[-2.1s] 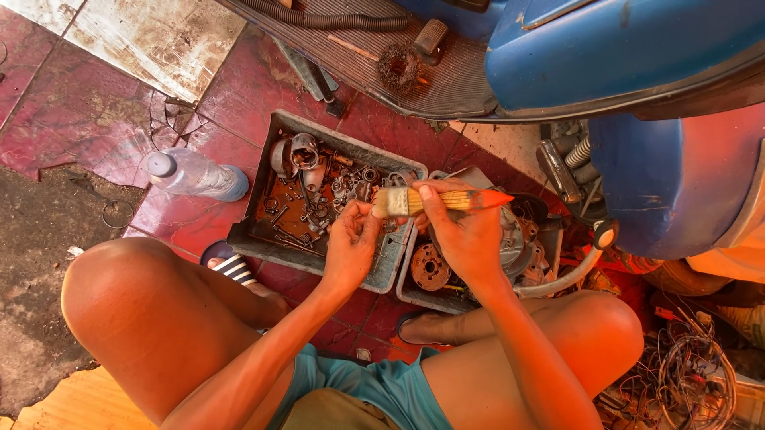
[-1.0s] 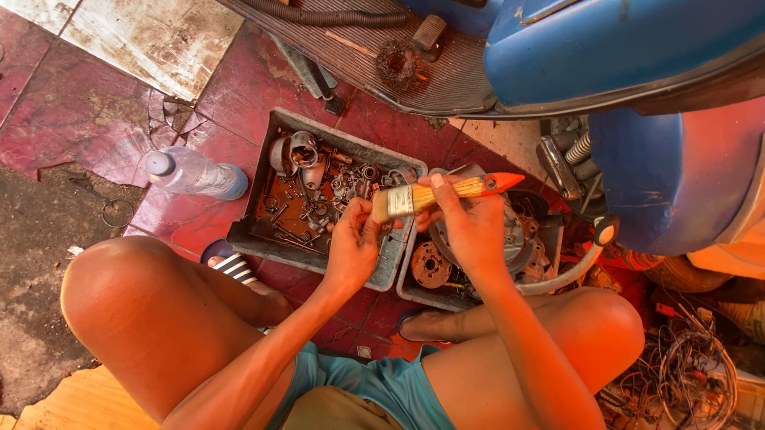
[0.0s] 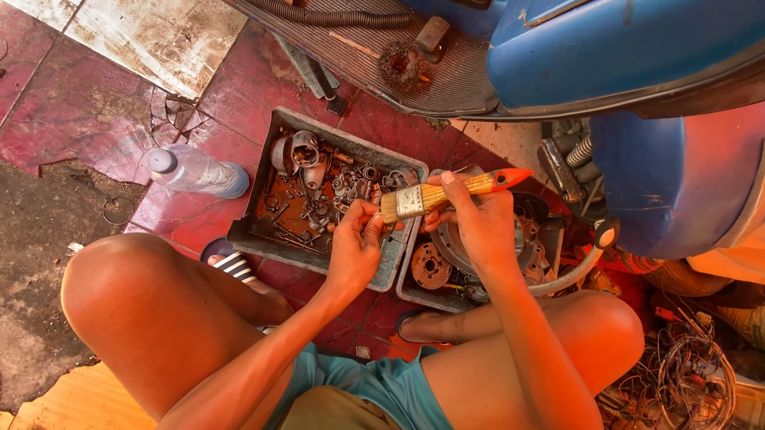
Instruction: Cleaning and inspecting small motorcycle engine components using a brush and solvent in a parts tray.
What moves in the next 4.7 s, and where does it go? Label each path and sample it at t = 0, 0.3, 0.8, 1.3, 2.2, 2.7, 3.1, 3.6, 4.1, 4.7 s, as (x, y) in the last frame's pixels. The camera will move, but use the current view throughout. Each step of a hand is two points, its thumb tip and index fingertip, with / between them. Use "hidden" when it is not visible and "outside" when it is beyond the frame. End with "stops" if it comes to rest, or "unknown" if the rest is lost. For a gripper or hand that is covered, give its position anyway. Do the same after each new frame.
wooden paintbrush with red tip: (453, 191) (453, 193) (439, 198) (441, 198) (439, 199) (440, 198) (440, 194) (440, 197) (440, 201) (434, 208)
small metal carburetor cap with rod and spring: (378, 216) (378, 211) (370, 206) (371, 206) (373, 210) (373, 210) (376, 210) (371, 204) (367, 205) (361, 208)
left hand: (383, 213)/(388, 215) (379, 209)/(384, 211) (364, 202)/(379, 207) (364, 199)/(376, 201) (367, 207)/(379, 214) (370, 206)/(380, 216) (370, 205)/(379, 215) (373, 200)/(376, 205) (360, 194)/(378, 195) (358, 197)/(377, 209)
right hand: (450, 175)/(434, 179) (443, 179)/(430, 180) (422, 188)/(417, 189) (426, 186)/(419, 188) (420, 188)/(416, 189) (422, 186)/(412, 184) (425, 185)/(418, 180) (421, 188)/(414, 181) (428, 191)/(415, 185) (419, 197)/(409, 195)

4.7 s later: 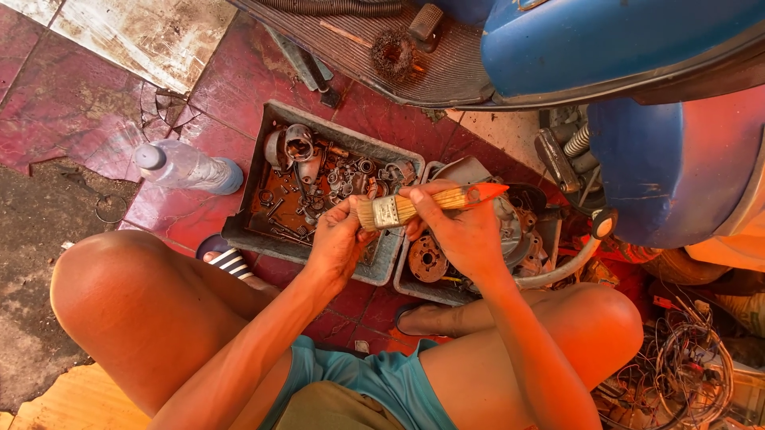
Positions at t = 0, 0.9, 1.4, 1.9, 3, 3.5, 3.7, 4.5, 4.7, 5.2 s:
wooden paintbrush with red tip: (430, 203) (429, 196) hidden (334, 251) (363, 245) (341, 222) (343, 216) (323, 222) (318, 225) (359, 208)
small metal carburetor cap with rod and spring: (357, 204) (354, 198) (360, 200) (351, 206) (345, 226) (328, 220) (323, 218) (315, 221) (311, 223) (327, 217)
left hand: (353, 193)/(373, 205) (340, 185)/(359, 197) (342, 183)/(360, 194) (343, 199)/(355, 211) (346, 223)/(346, 214) (335, 220)/(329, 213) (330, 217)/(327, 213) (316, 220)/(316, 219) (313, 221)/(313, 221) (329, 214)/(330, 211)
right hand: (415, 192)/(405, 191) (418, 189)/(409, 188) (408, 198)/(393, 206) (356, 216)/(354, 208) (361, 228)/(361, 233) (342, 225)/(344, 221) (339, 216)/(344, 211) (326, 232)/(331, 225) (322, 235)/(325, 226) (356, 218)/(356, 212)

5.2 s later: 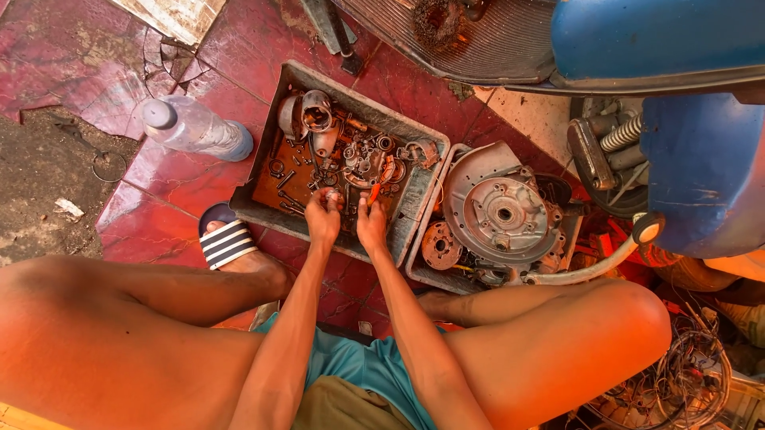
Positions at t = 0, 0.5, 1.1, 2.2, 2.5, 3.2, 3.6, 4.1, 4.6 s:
wooden paintbrush with red tip: (373, 195) (354, 228) (342, 231) (337, 216) stops
small metal carburetor cap with rod and spring: (331, 197) (326, 196) (343, 204) (350, 205) (349, 205) (339, 209) (342, 211) (362, 185) (391, 167)
flat gray metal throttle slide: hidden hidden hidden hidden hidden hidden (310, 194) (344, 182) (358, 159)
left hand: (333, 194)/(334, 191) (329, 193)/(330, 190) (345, 204)/(348, 195) (315, 204)/(307, 198) (316, 204)/(310, 204) (318, 204)/(315, 199) (310, 194)/(307, 192) (344, 184)/(339, 176) (368, 159)/(366, 147)
right hand: (362, 200)/(362, 194) (356, 234)/(346, 210) (343, 210)/(349, 192) (356, 202)/(352, 195) (352, 204)/(348, 197) (340, 210)/(337, 202) (343, 210)/(339, 200) (368, 192)/(367, 178) (399, 173)/(397, 150)

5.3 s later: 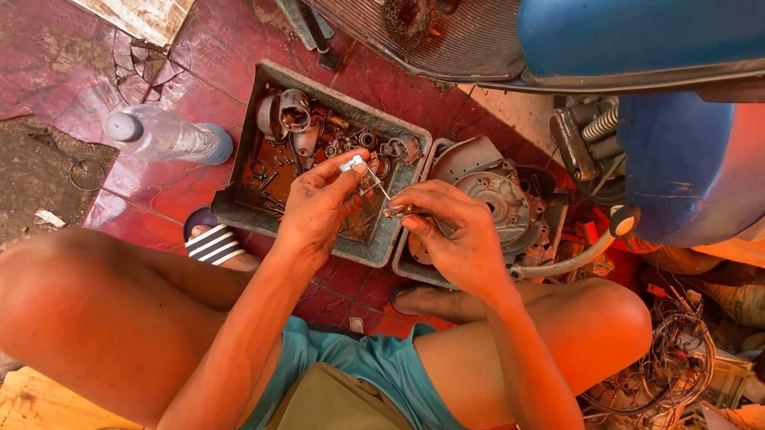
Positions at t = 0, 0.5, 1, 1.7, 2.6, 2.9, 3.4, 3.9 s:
small metal carburetor cap with rod and spring: (396, 210) (394, 212) (399, 217) (404, 216) (401, 225) (404, 221) (407, 224) (417, 224)
flat gray metal throttle slide: (353, 164) (355, 165) (356, 169) (359, 170) (359, 176) (363, 172) (367, 173) (370, 180)
left hand: (367, 169)/(366, 152) (370, 168)/(369, 153) (364, 169)/(363, 154) (367, 171)/(367, 157) (375, 178)/(371, 166) (365, 171)/(365, 153) (367, 174)/(369, 161) (376, 174)/(373, 161)
right hand: (403, 216)/(395, 198) (401, 217)/(392, 201) (408, 222)/(400, 204) (411, 217)/(403, 200) (413, 229)/(387, 223) (413, 227)/(400, 213) (413, 230)/(405, 212) (424, 228)/(414, 213)

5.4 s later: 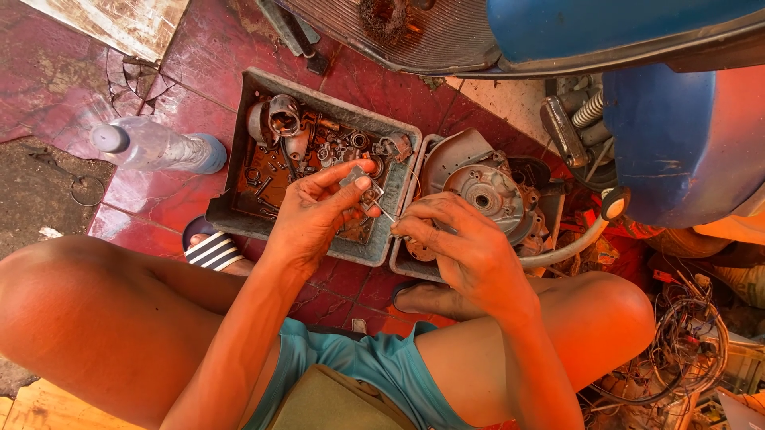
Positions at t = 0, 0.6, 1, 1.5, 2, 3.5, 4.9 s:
small metal carburetor cap with rod and spring: (399, 225) (400, 224) (401, 225) (406, 221) (412, 216) (402, 222) (420, 191)
flat gray metal throttle slide: (357, 179) (360, 184) (359, 185) (358, 187) (357, 188) (357, 183) (365, 194)
left hand: (371, 180)/(371, 161) (365, 185)/(362, 163) (363, 185)/(361, 163) (360, 184)/(363, 167) (364, 188)/(365, 174) (360, 184)/(361, 178) (379, 197)/(370, 182)
right hand: (419, 223)/(394, 229) (420, 220)/(400, 221) (418, 223)/(399, 219) (418, 222)/(405, 210) (423, 219)/(414, 204) (412, 229)/(401, 215) (420, 210)/(426, 166)

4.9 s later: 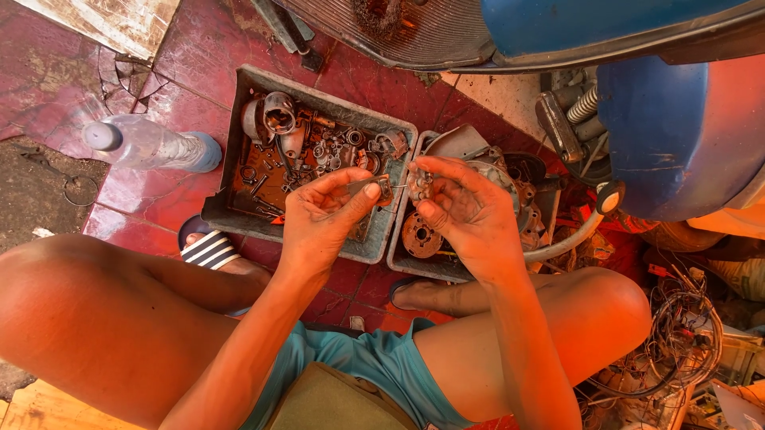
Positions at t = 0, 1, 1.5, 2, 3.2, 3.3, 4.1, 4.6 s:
small metal carburetor cap with rod and spring: (418, 184) (398, 191) (397, 199) (396, 204) (396, 228) (394, 230) (399, 237) (397, 236)
flat gray metal throttle slide: (365, 188) (364, 186) (368, 195) (369, 196) (377, 213) stops
left hand: (378, 190)/(369, 176) (376, 188)/(370, 174) (382, 195)/(377, 183) (381, 198)/(378, 187) (392, 214)/(389, 205) (392, 216)/(388, 205) (392, 222)/(390, 211) (389, 221)/(390, 210)
right hand: (419, 203)/(424, 159) (396, 218)/(402, 175) (408, 207)/(395, 180) (400, 227)/(394, 179) (393, 250)/(389, 228) (397, 254)/(382, 224) (411, 250)/(389, 226) (396, 255)/(397, 228)

